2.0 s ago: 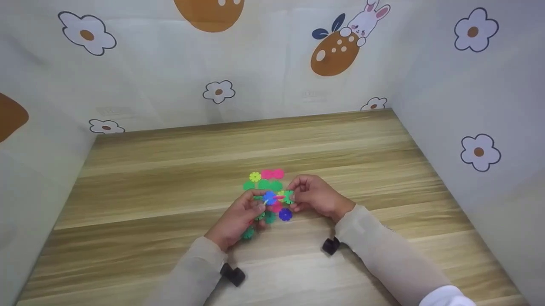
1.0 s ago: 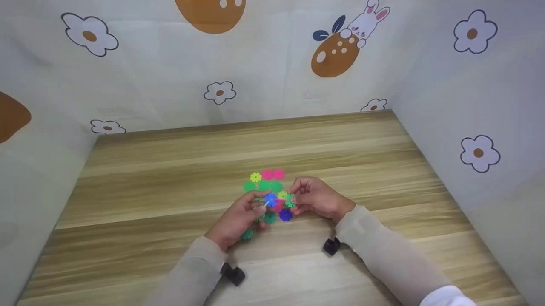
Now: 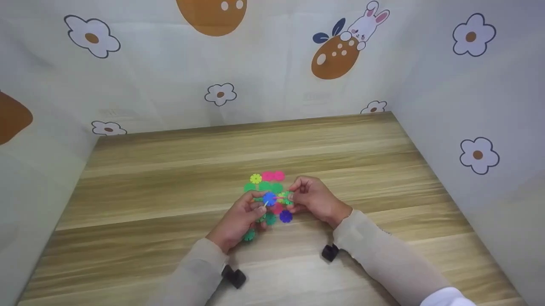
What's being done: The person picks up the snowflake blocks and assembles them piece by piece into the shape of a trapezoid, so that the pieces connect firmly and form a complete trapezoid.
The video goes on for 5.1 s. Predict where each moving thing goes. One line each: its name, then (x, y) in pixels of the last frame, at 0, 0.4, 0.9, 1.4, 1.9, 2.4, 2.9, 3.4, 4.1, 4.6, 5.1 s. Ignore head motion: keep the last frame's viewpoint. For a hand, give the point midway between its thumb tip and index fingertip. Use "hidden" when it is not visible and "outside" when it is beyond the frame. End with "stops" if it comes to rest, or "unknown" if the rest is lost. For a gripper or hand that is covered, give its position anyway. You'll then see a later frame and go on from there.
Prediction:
multicolored snowflake block chain: (265, 208) (265, 209) (263, 209) (260, 206) (256, 207) stops
green snowflake block: (286, 198) (286, 198) (284, 198) (279, 198) (278, 200) stops
dark blue snowflake block: (285, 217) (285, 217) (285, 217) (285, 217) (285, 217) (285, 217) (285, 217) (285, 216) (287, 211) (288, 192) (285, 195)
right hand: (286, 198) (286, 198) (281, 197) (277, 199) (275, 201) (275, 204) (276, 194) (283, 216) (286, 214) (285, 194) (282, 196)

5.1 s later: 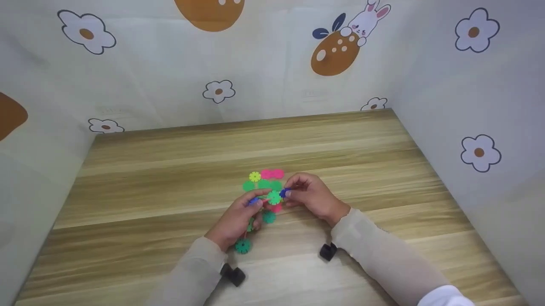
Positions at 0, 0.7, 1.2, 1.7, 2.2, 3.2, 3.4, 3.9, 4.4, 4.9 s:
yellow snowflake block: hidden hidden (283, 197) (286, 203) (290, 203) (291, 194) (289, 195) (290, 189) (291, 190) (294, 180)
right hand: (281, 195) (279, 199) (282, 198) (282, 208) (288, 203) (288, 193) (286, 195) (281, 189) (280, 195) (282, 186)

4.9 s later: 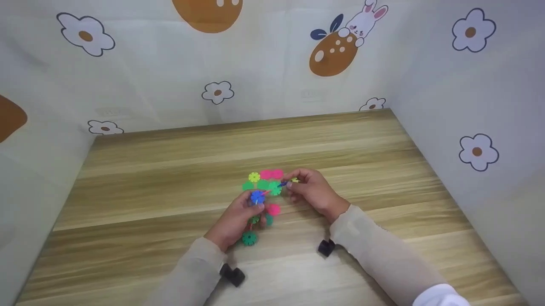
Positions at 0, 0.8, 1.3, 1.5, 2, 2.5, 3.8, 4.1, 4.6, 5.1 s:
multicolored snowflake block chain: (257, 200) (242, 189) (240, 188) (235, 188) (229, 188) (224, 189) (221, 189) (219, 189) (220, 188) (224, 187)
green snowflake block: (274, 190) (255, 175) (253, 174) (247, 172) (238, 171) (230, 171) (226, 171) (223, 171) (225, 171) (231, 169)
dark blue snowflake block: (284, 184) (261, 168) (259, 167) (252, 165) (241, 163) (233, 162) (228, 164) (225, 163) (226, 162) (234, 162)
yellow snowflake block: (293, 180) (267, 162) (267, 161) (258, 159) (246, 157) (236, 156) (231, 158) (227, 158) (229, 156) (239, 156)
pink snowflake block: (278, 174) (278, 178) (287, 190) (288, 192) (266, 210) (257, 216) (252, 219) stops
left hand: (262, 200) (245, 190) (244, 190) (238, 188) (235, 189) (231, 188) (227, 187) (221, 183) (226, 187) (229, 185)
right hand: (281, 186) (283, 187) (284, 193) (285, 197) (265, 211) (257, 219) (247, 224) (246, 224) (248, 217) (274, 191)

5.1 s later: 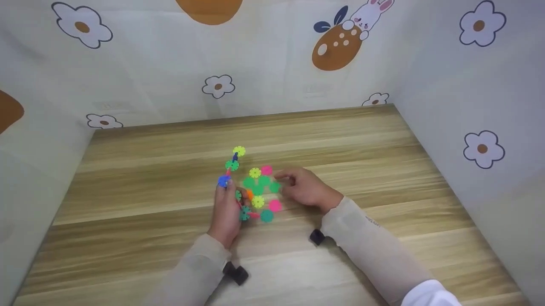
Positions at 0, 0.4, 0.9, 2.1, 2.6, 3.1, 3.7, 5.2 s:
multicolored snowflake block chain: (224, 183) (224, 183) (221, 184) (215, 184) (213, 185) (210, 186) (215, 182) (224, 178)
green snowflake block: (232, 165) (232, 165) (227, 165) (219, 166) (214, 167) (209, 167) (216, 162) (224, 155)
dark blue snowflake block: (235, 157) (235, 158) (230, 157) (220, 157) (214, 158) (209, 158) (216, 153) (226, 148)
yellow snowflake block: (239, 151) (240, 152) (233, 151) (221, 150) (216, 151) (210, 151) (217, 145) (231, 143)
pink snowflake block: (254, 215) (254, 215) (255, 213) (251, 212) (252, 208) (250, 207) (251, 204) hidden
green snowflake block: (274, 187) (278, 195) (272, 201) (261, 210) (262, 205) (259, 203) (259, 201) (255, 192)
left hand: (230, 181) (228, 178) (226, 181) (222, 183) (221, 183) (216, 183) (224, 181) (239, 187)
right hand: (275, 187) (277, 198) (272, 201) (260, 207) (259, 203) (258, 202) (259, 198) (270, 184)

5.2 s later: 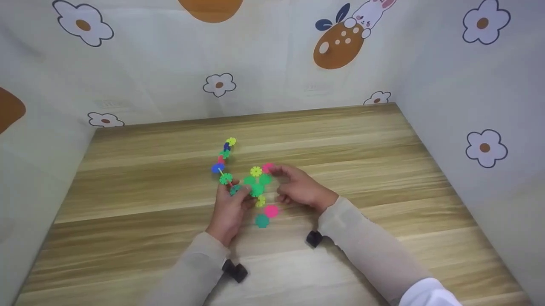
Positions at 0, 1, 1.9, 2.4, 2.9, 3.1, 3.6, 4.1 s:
pink snowflake block: (268, 168) (280, 186) (270, 195) (269, 195) (270, 195) (270, 195) (269, 195) (266, 197)
right hand: (271, 182) (279, 188) (268, 197) (266, 197) (266, 199) stops

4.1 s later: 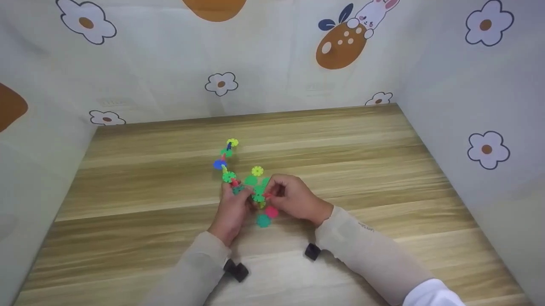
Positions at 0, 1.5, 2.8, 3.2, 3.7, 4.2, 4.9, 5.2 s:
green snowflake block: (226, 153) (216, 153) (224, 150) (229, 149) (234, 149) (239, 149) (244, 150) (237, 151)
dark blue snowflake block: (229, 146) (217, 145) (226, 143) (232, 142) (238, 142) (243, 142) (248, 143) (242, 144)
yellow snowflake block: (232, 142) (220, 139) (230, 138) (236, 137) (243, 136) (248, 137) (254, 140) (247, 140)
pink snowflake block: (272, 212) (278, 194) (275, 196) (276, 200) (275, 204) (274, 207) stops
green snowflake block: (266, 182) (266, 182) (268, 183) (276, 190) (281, 193) (274, 194) (272, 201) (270, 198)
right hand: (264, 200) (275, 194) (276, 186) (274, 188) (279, 198) (272, 194) (269, 198) (266, 201)

